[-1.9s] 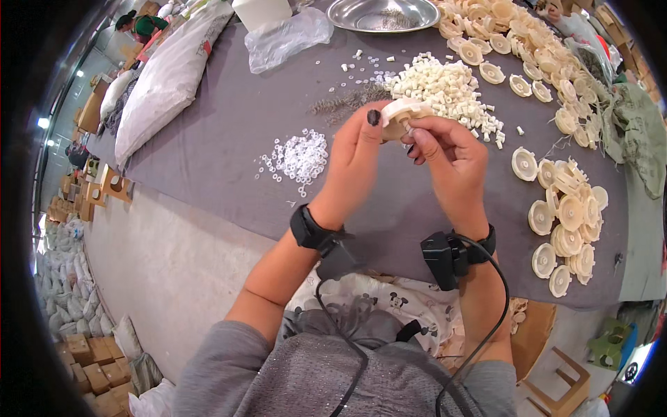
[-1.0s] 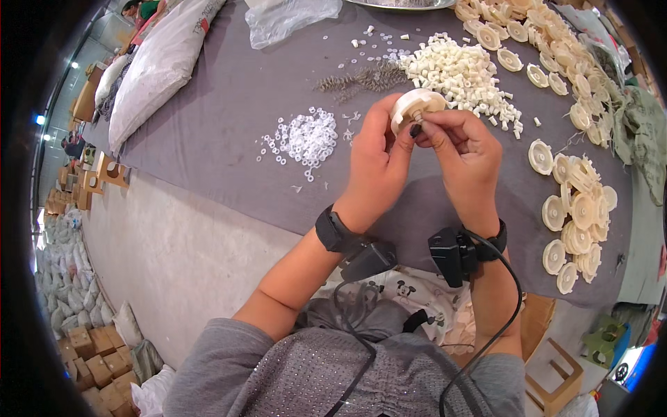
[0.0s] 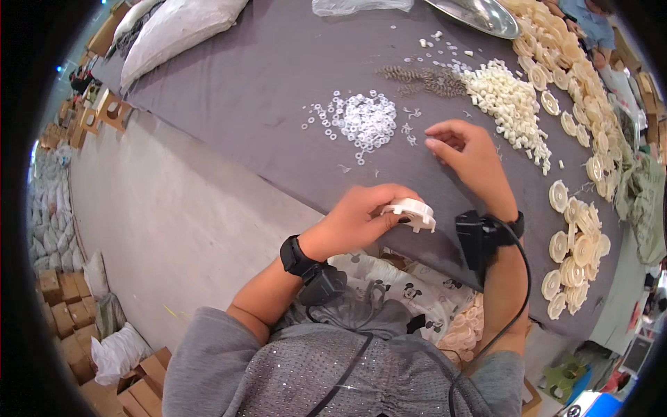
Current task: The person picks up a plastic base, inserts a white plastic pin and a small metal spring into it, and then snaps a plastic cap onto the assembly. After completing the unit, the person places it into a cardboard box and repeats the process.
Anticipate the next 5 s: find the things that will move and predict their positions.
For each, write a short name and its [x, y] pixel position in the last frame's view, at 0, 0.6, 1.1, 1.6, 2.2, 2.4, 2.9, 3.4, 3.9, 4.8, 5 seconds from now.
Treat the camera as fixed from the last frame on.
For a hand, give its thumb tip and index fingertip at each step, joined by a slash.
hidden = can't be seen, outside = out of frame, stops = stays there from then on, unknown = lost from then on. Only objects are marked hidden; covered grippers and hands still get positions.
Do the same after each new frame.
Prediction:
round cream plastic base: [410, 214] [399, 213] [407, 263] [416, 225] [414, 256] [419, 275] [420, 298] [419, 297] [450, 278] hidden hidden
small white plastic pin: hidden hidden [417, 255] [421, 252] [426, 249] [432, 268] hidden hidden hidden hidden hidden
small translucent ring cap: hidden [405, 128] [424, 238] [447, 161] [434, 238] hidden hidden hidden hidden hidden hidden
left hand: [406, 218]/[417, 201] [394, 214]/[409, 199] [407, 284]/[412, 264] [416, 246]/[427, 225] [408, 274]/[429, 278] [412, 288]/[435, 297] [413, 299]/[430, 308] [418, 301]/[425, 312] [432, 278]/[467, 260] [446, 234]/[462, 228] [444, 234]/[460, 227]
right hand: [432, 146]/[432, 138] [414, 135]/[415, 130] [429, 242]/[431, 230] [455, 163]/[457, 162] [441, 236]/[441, 224] [439, 260]/[439, 249] [443, 290]/[438, 272] [446, 304]/[439, 281] [450, 286]/[465, 255] [534, 163]/[541, 159] [529, 152]/[535, 151]

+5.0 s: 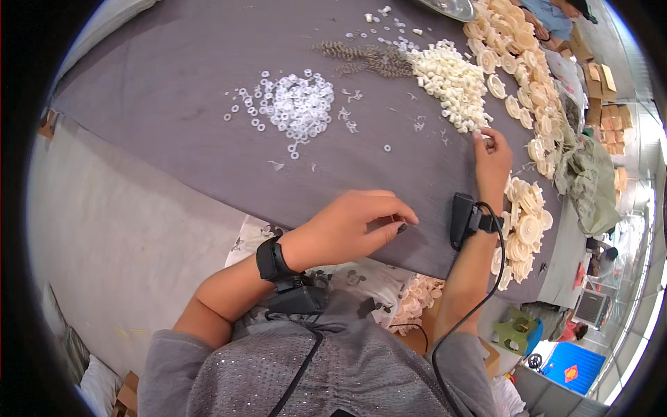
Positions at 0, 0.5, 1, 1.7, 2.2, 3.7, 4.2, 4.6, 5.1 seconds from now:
round cream plastic base: [496, 87] [496, 87] [496, 87] [497, 90] [507, 94] [427, 156] stops
small metal spring: hidden hidden hidden hidden hidden [442, 98] [443, 122] [450, 131] [459, 127]
left hand: [396, 227]/[413, 219] [384, 121]/[394, 97] [496, 125]/[502, 115] [489, 90]/[495, 76] [500, 83]/[490, 75] [438, 91]/[442, 86] [439, 115]/[445, 106] [446, 122]/[448, 112] [455, 128]/[458, 119]
right hand: [476, 135]/[481, 134] [450, 141]/[451, 134] [434, 144]/[440, 138] [423, 141]/[433, 137] [434, 137]/[438, 133] [474, 137]/[462, 123] [465, 130]/[461, 119] [465, 133]/[454, 121] [470, 137]/[463, 121]

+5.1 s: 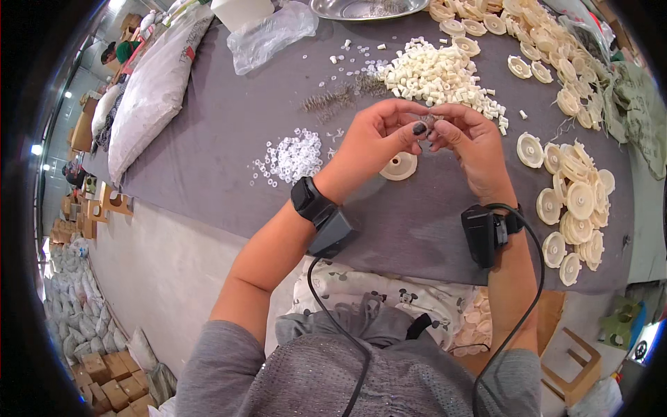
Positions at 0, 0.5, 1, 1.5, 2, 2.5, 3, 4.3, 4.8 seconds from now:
round cream plastic base: [398, 163] [398, 163] [398, 163] [398, 163] [398, 163] [404, 158] [418, 131] [388, 216] [386, 237]
small white plastic pin: hidden hidden [426, 133] [441, 148] [439, 141] [437, 134] [422, 141] hidden hidden
small metal spring: [427, 121] [415, 119] [417, 129] [433, 145] [435, 143] [438, 141] [417, 138] hidden hidden
small translucent ring cap: hidden hidden hidden hidden hidden hidden hidden [384, 164] [362, 202]
left hand: [418, 125]/[426, 114] [408, 113]/[417, 125] [411, 117]/[417, 126] [425, 147]/[425, 131] [424, 153]/[419, 130] [394, 170]/[398, 140] [411, 142]/[417, 125] [362, 225]/[373, 205] [346, 234]/[348, 225]
right hand: [441, 125]/[432, 112] [439, 132]/[436, 119] [434, 137]/[426, 127] [446, 148]/[433, 139] [437, 152]/[428, 143] [452, 136]/[444, 127] [431, 146]/[423, 137] [404, 164]/[404, 155] [363, 200]/[363, 193]

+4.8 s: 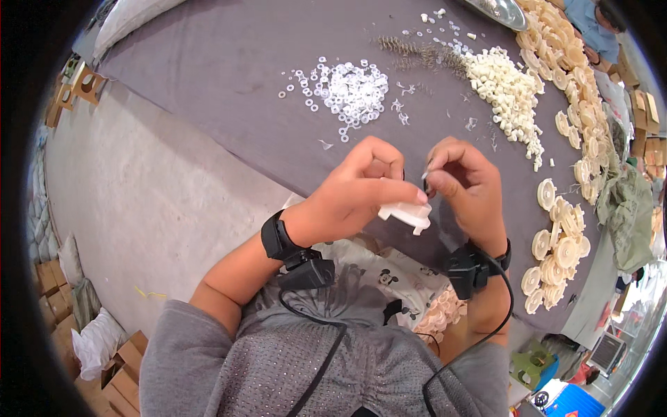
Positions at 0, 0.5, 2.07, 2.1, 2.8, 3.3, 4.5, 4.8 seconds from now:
round cream plastic base: [405, 214] [397, 233] [567, 207] stops
small metal spring: hidden hidden hidden hidden hidden hidden [443, 113] [468, 114]
small translucent ring cap: [425, 175] [411, 206] hidden hidden hidden hidden hidden hidden
left hand: [399, 203]/[423, 198] [406, 241]/[409, 208] [393, 177]/[403, 181] [393, 176]/[402, 182] [362, 124]/[364, 109] [359, 58]/[362, 53] [439, 116]/[443, 109] [464, 94]/[460, 84]
right hand: [430, 174]/[430, 166] [417, 207]/[417, 198] [589, 205]/[591, 204] [584, 193]/[587, 192] [490, 144]/[491, 138] [481, 137]/[483, 132] [498, 119]/[489, 118] [525, 122]/[516, 116]

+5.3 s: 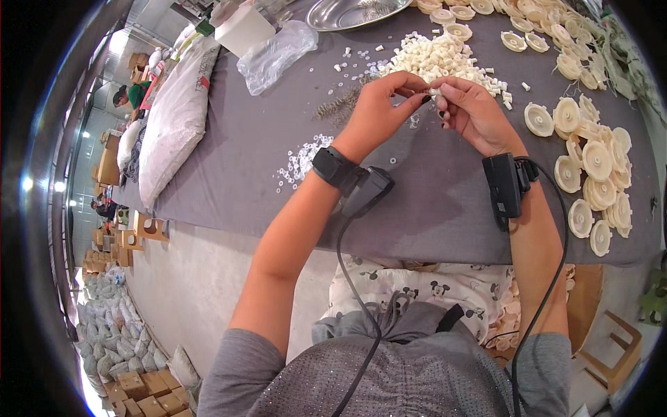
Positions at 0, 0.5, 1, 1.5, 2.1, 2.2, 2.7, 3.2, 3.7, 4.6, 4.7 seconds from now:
round cream plastic base: [513, 42] [513, 42] [513, 42] [520, 49] [480, 16] [453, 14] [391, 98] [419, 103] [421, 102] [415, 105] [413, 105]
small white plastic pin: [436, 93] [438, 93] [451, 82] hidden hidden hidden hidden [425, 107] [426, 110] hidden hidden
small metal spring: [429, 95] [433, 94] [447, 80] hidden hidden hidden hidden [419, 104] [422, 107] hidden hidden
left hand: [423, 99]/[426, 88] [424, 102]/[426, 90] [438, 72]/[441, 67] [520, 53]/[512, 34] [483, 34]/[483, 3] [454, 29]/outside [395, 117]/[386, 74] [415, 120]/[408, 85] [419, 122]/[416, 93] [416, 119]/[409, 94] [418, 119]/[409, 94]
right hand: [448, 87]/[431, 86] [448, 89]/[433, 86] [459, 85]/[447, 79] [441, 114]/[436, 103] [431, 104]/[432, 102] [429, 100]/[429, 98] [443, 91]/[433, 90] [433, 108]/[426, 103] [433, 108]/[430, 102] [424, 113]/[421, 106] [424, 112]/[420, 105]

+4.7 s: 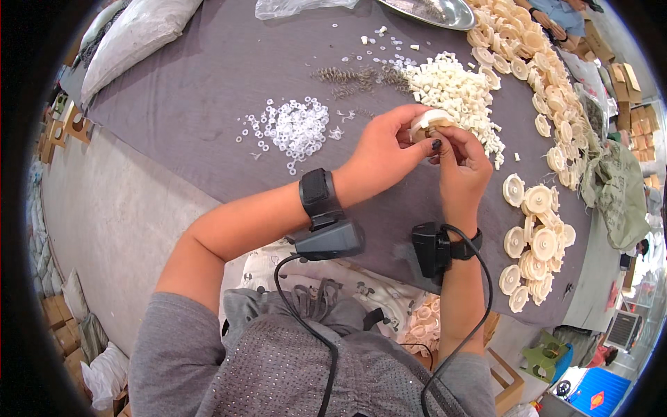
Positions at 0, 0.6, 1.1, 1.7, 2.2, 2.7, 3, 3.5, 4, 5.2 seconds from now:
round cream plastic base: [432, 125] [454, 128] [445, 130] [444, 136] [444, 139] [440, 135] [442, 138] [413, 96] [419, 112] [459, 163]
left hand: [434, 143]/[436, 114] [423, 145]/[425, 112] [413, 138]/[414, 112] [414, 138]/[414, 119] [413, 136]/[412, 122] [408, 132]/[409, 119] [434, 138]/[439, 129] [423, 96]/[428, 90] [416, 112]/[442, 95] [408, 153]/[440, 129]
right hand: [440, 139]/[440, 130] [429, 138]/[425, 130] [423, 138]/[422, 133] [418, 138]/[430, 129] [416, 142]/[427, 130] [416, 139]/[423, 131] [443, 140]/[446, 133] [420, 151]/[423, 141] [411, 156]/[412, 150] [434, 168]/[444, 158]

